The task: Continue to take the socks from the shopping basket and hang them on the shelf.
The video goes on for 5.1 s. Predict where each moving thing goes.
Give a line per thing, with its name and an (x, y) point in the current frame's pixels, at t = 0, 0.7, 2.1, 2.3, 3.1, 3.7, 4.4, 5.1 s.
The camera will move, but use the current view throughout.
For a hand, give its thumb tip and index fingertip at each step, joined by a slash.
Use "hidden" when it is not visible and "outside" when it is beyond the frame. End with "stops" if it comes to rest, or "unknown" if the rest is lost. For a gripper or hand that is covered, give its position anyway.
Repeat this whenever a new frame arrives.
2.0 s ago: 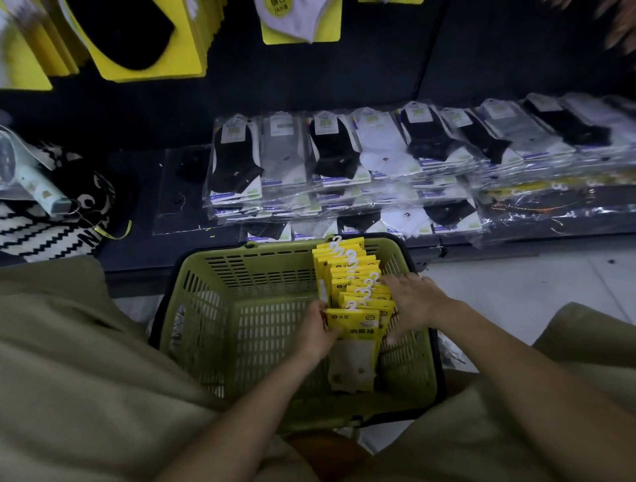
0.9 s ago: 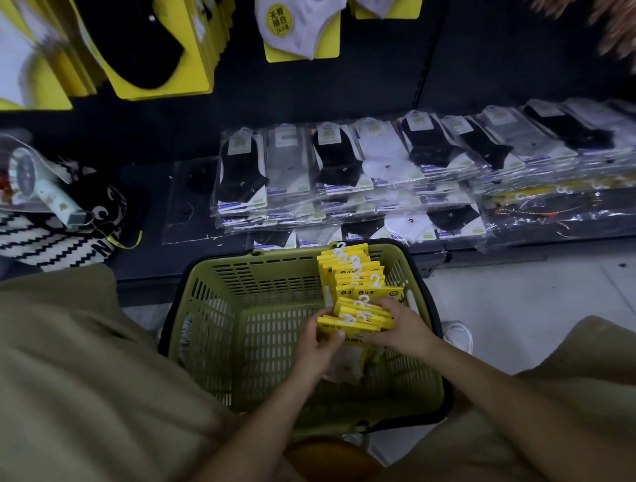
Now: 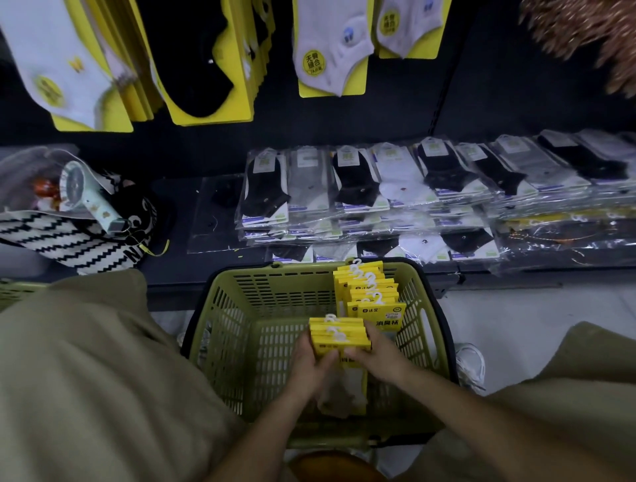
beige socks on yellow card: (342, 376) (322, 276) outside outside outside outside hidden hidden
left hand: (335, 349)/(318, 324) (307, 207)/(284, 186) outside outside outside outside outside outside
right hand: (342, 349)/(348, 321) (318, 194)/(332, 192) outside outside outside outside outside outside

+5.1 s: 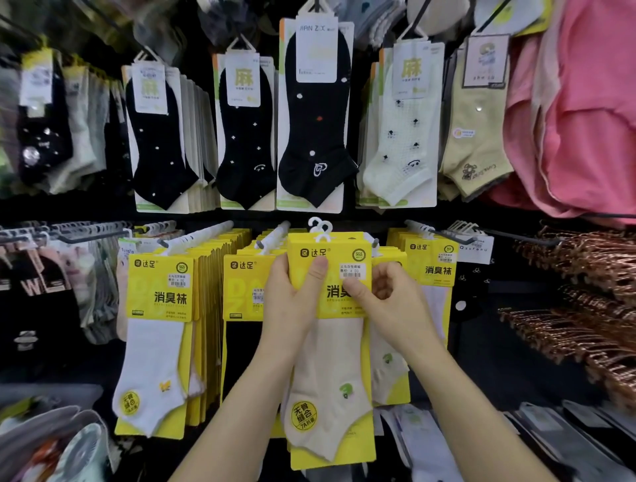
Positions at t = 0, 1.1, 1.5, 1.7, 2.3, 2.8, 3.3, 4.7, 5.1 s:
beige socks on yellow card: (331, 350) (338, 375) (407, 356) (379, 326) (379, 346) hidden hidden hidden hidden
lilac socks on yellow card: hidden hidden (289, 354) (288, 360) (320, 370) (345, 377) (373, 357) (376, 332) (383, 342)
grey socks on yellow card: hidden hidden hidden hidden hidden hidden (297, 356) (317, 367) (322, 385)
left hand: (322, 255)/(316, 252) (337, 304)/(325, 278) (279, 261)/(284, 252) (274, 257)/(278, 250) (304, 273)/(305, 263) (310, 285)/(310, 275) (268, 278)/(268, 269) (295, 287)/(294, 280) (313, 300)/(308, 292)
right hand: (341, 278)/(363, 283) (374, 270)/(370, 272) (395, 238)/(394, 238) (383, 231)/(381, 231) (322, 256)/(350, 243) (351, 262)/(358, 258) (387, 243)/(379, 252) (384, 248)/(386, 258) (386, 262)/(408, 256)

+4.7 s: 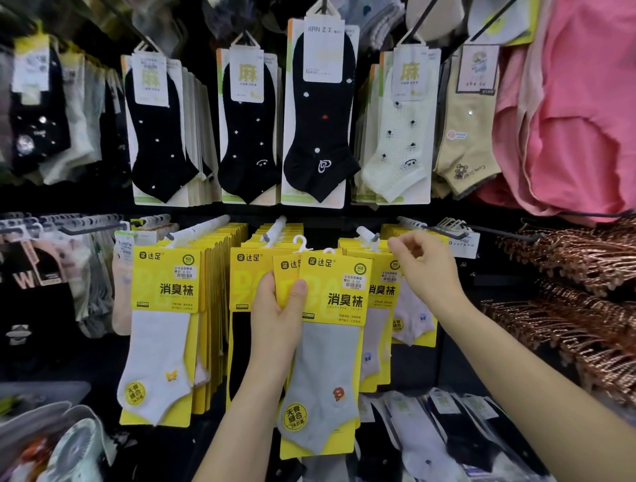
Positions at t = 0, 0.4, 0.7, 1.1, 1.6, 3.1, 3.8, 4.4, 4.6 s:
lilac socks on yellow card: (378, 320) (383, 329) (381, 271) (384, 267) (387, 265) (371, 249) hidden hidden hidden
grey socks on yellow card: (324, 353) (328, 370) (352, 363) (362, 369) (363, 370) (346, 364) (365, 328) (384, 326) hidden
plain black socks on yellow card: hidden hidden hidden hidden hidden hidden (321, 330) (336, 345) (365, 355)
left hand: (301, 278)/(301, 271) (318, 291)/(314, 283) (346, 303)/(343, 295) (360, 301)/(355, 294) (357, 297)/(355, 293) (335, 289)/(334, 284) (306, 274)/(307, 273) (330, 282)/(332, 286) (358, 291)/(361, 290)
right hand: (384, 241)/(386, 251) (385, 255)/(405, 249) (391, 262)/(405, 263) (399, 258)/(409, 260) (382, 239)/(381, 242) (367, 266)/(376, 279) (388, 226)/(384, 234) (354, 232)/(355, 239) (367, 245)/(369, 252)

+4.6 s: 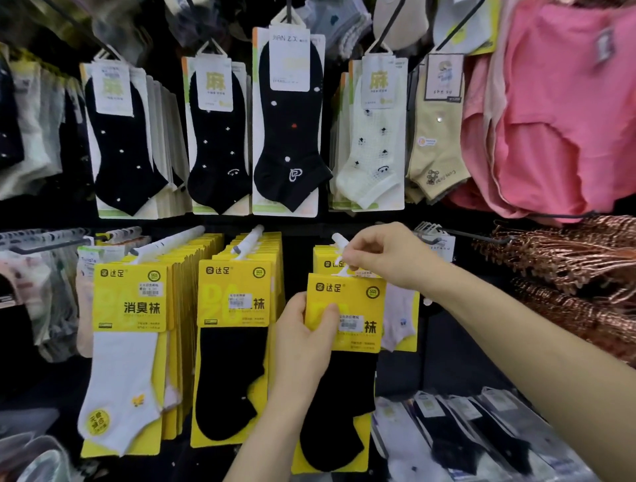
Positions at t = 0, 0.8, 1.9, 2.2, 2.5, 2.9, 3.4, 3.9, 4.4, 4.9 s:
plain black socks on yellow card: (339, 370) (354, 335) (358, 388) stops
grey socks on yellow card: hidden hidden outside outside outside outside outside outside outside (376, 472)
left hand: (333, 302)/(335, 301) (331, 314)/(315, 295) outside outside outside outside outside outside/(339, 480) (363, 431)/(342, 401) (347, 392)/(331, 371)
right hand: (341, 254)/(342, 262) (354, 237)/(350, 246) outside outside outside outside outside (384, 473)/(404, 478) (373, 373)/(374, 374) (370, 339)/(367, 342)

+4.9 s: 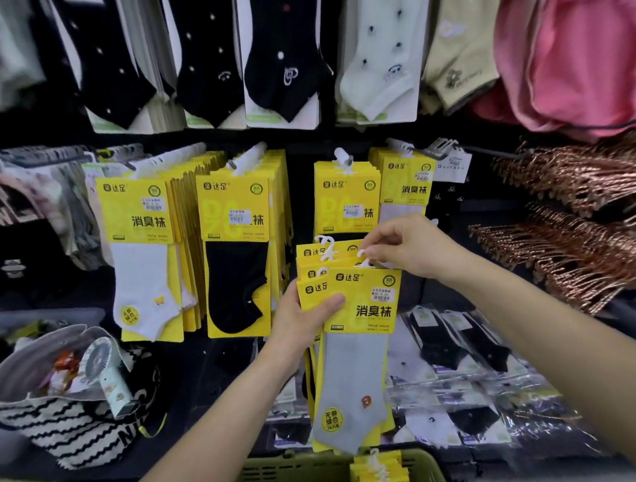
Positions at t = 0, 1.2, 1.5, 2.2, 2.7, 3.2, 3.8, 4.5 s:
grey socks on yellow card: (356, 356) (353, 253) hidden hidden hidden hidden hidden hidden
grey socks on yellow card: hidden (310, 285) (335, 292) (352, 283) (354, 252) (357, 252) hidden hidden
black socks on yellow card: hidden hidden hidden hidden (285, 277) (308, 280) (346, 277) (359, 245)
left hand: (340, 297)/(326, 279) (297, 195)/(289, 184) (330, 210)/(314, 200) (334, 224)/(317, 208) (269, 217)/(262, 208) (303, 219)/(295, 208) (319, 208)/(320, 199) (270, 211)/(269, 201)
right hand: (363, 251)/(360, 254) (303, 183)/(337, 176) (335, 195)/(356, 181) (354, 165)/(357, 173) (351, 149)/(353, 159) (312, 167)/(338, 173) (356, 184)/(360, 187) (357, 152)/(353, 154)

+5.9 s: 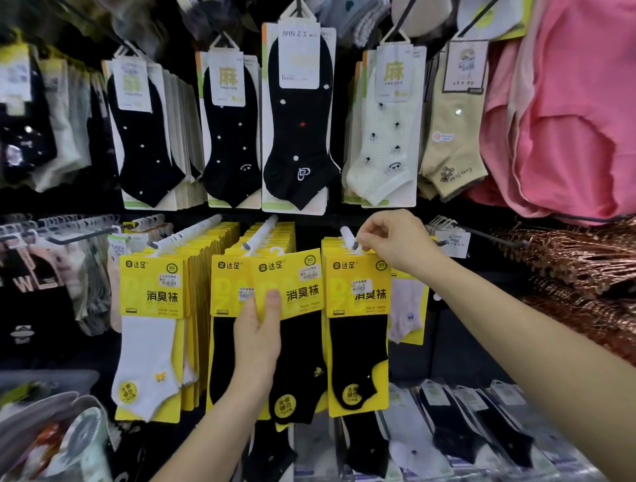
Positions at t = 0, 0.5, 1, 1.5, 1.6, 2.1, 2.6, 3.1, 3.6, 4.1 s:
black socks on yellow card: (358, 333) (367, 347) hidden hidden hidden hidden hidden hidden hidden hidden
black socks on yellow card: (296, 336) (316, 358) (356, 350) (353, 335) (351, 338) (354, 336) (350, 316) (343, 319) stops
left hand: (270, 288)/(280, 281) (310, 302)/(316, 295) (343, 289)/(347, 288) (337, 294)/(329, 296) (336, 296)/(326, 296) (343, 263)/(340, 248) (337, 265)/(337, 254) (333, 342)/(312, 325) outside outside
right hand: (358, 233)/(357, 242) (334, 242)/(341, 259) (359, 242)/(356, 246) (357, 240)/(356, 243) (355, 241)/(355, 244) (361, 278)/(363, 266) (349, 265)/(353, 250) (365, 342)/(380, 315) outside outside

